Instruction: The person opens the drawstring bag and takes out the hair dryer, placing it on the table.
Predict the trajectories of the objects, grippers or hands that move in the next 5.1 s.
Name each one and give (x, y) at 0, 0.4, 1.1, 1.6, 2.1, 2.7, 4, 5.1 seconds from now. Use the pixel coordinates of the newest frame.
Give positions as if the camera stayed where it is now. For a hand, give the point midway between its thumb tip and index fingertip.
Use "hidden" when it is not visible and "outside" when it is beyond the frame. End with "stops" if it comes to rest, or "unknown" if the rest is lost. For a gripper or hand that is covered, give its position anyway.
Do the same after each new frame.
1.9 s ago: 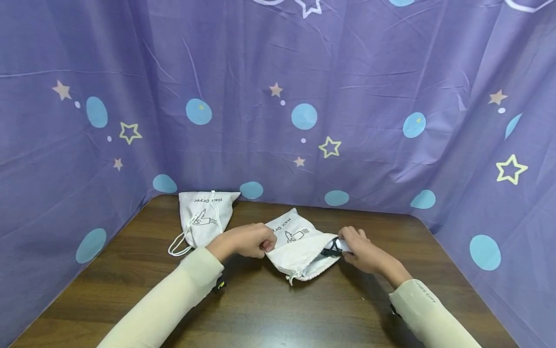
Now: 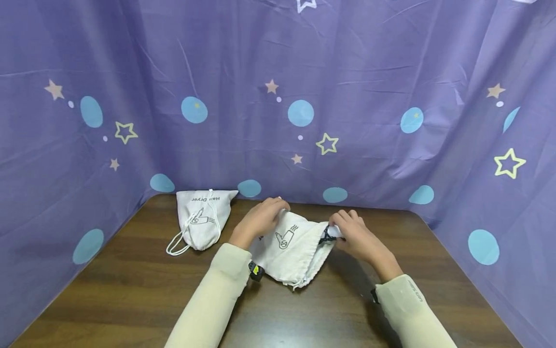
left hand: (278, 212) (274, 215) (272, 215) (271, 215) (267, 214) (276, 218) (267, 220) (271, 225)

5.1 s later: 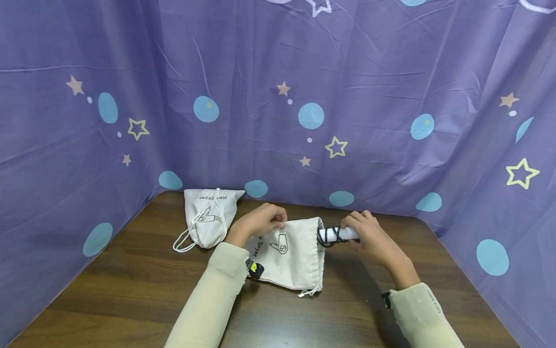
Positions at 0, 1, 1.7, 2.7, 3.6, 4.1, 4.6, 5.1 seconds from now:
right hand: (341, 236) (343, 234) (347, 233) (346, 231) (349, 229) (351, 229) stops

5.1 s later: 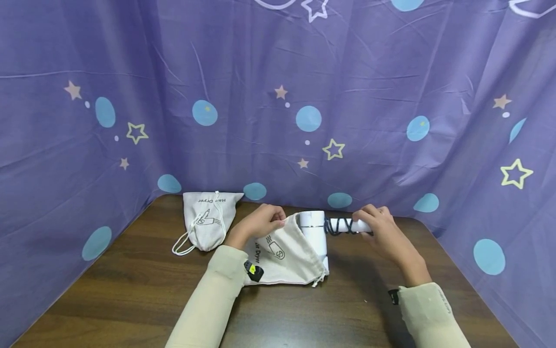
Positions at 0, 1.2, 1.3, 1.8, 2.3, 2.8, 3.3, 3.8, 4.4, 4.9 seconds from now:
white hair dryer with black cord: (322, 229) (338, 213) (341, 212) (354, 206) (364, 206) (380, 206) (391, 212) (394, 221) (396, 226) (398, 228)
left hand: (278, 223) (284, 225) (284, 225) (287, 223) stops
right hand: (351, 228) (371, 221) (374, 221) (386, 218) (393, 218) (408, 224) (415, 233) (416, 241) (419, 245) (418, 248)

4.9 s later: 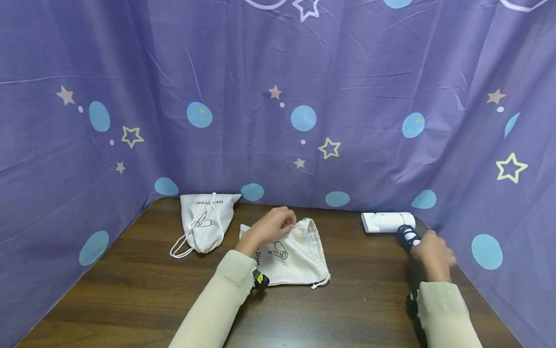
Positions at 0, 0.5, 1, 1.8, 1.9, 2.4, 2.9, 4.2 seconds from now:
white drawstring bag: (287, 254) (287, 254) (287, 254) (287, 255) (287, 255) (290, 257) (294, 261) (296, 265)
left hand: (287, 226) (289, 226) (290, 226) (291, 228) (291, 228) (294, 230) (300, 234) (300, 239)
right hand: (416, 245) (413, 238) (391, 231) (354, 230) (350, 231) (332, 232) (313, 232) (317, 242)

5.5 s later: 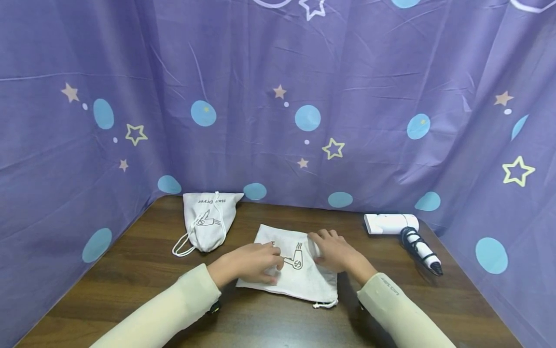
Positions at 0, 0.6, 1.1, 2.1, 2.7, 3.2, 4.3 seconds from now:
white drawstring bag: (291, 263) (293, 263) (296, 262) (311, 260) (320, 258) (327, 256) (335, 253)
left hand: (270, 277) (262, 284) (263, 284) (277, 278) (285, 273) (293, 268) (299, 265)
right hand: (305, 248) (306, 250) (309, 251) (326, 252) (335, 253) (342, 251) (349, 250)

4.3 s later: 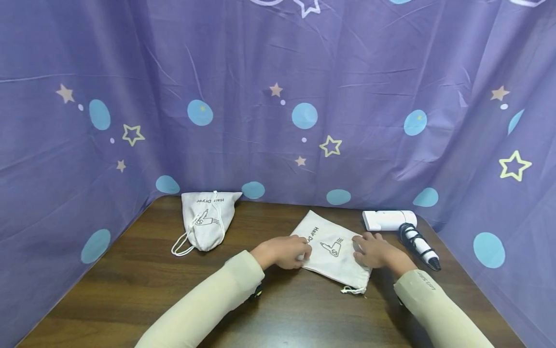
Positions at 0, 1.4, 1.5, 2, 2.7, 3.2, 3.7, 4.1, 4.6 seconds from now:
white drawstring bag: (334, 250) (344, 246) stops
left hand: (297, 262) (308, 256) (309, 255) (312, 254) (298, 241) (275, 231) (257, 218) (237, 209) (216, 212)
right hand: (347, 247) (359, 245) (360, 244) stops

